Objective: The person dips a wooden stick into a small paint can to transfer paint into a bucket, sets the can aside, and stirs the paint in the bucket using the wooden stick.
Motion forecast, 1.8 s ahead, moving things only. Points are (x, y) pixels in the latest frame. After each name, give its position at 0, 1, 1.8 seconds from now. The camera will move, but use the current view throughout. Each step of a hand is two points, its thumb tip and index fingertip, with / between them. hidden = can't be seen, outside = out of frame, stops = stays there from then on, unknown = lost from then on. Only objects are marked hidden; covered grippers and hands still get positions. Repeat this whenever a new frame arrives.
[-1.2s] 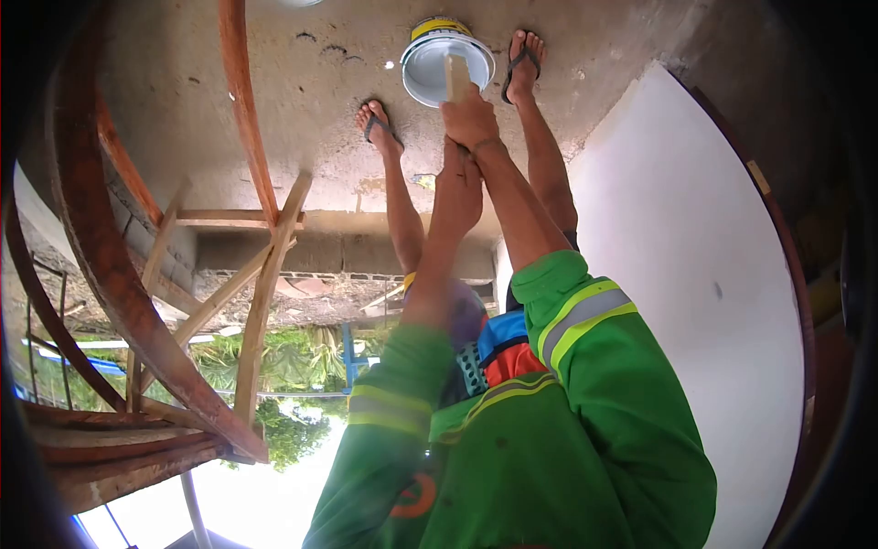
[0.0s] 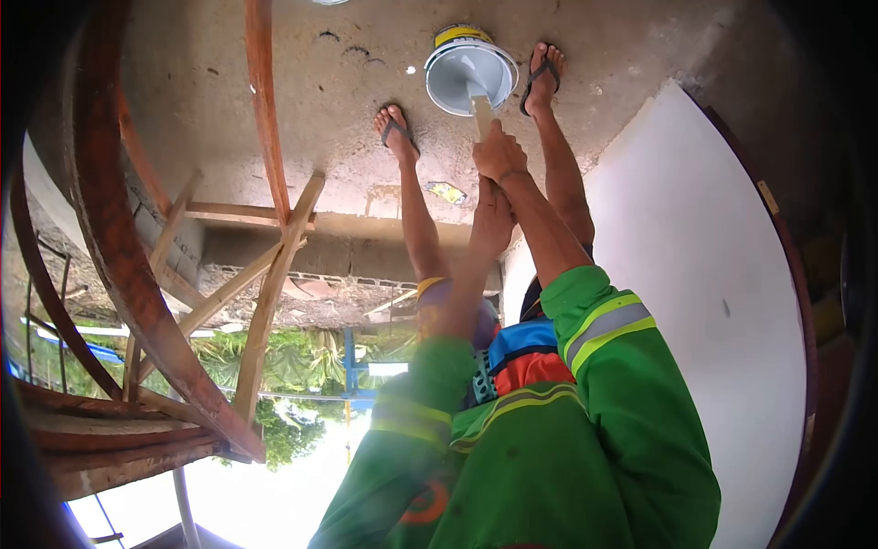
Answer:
wooden stirring stick: (483, 115) (480, 92) (421, 75)
left hand: (500, 191)/(490, 171) (515, 173)/(486, 144) (374, 95)/(363, 58)
right hand: (480, 148)/(499, 121) (479, 115)/(496, 102) (588, 210)/(584, 206)

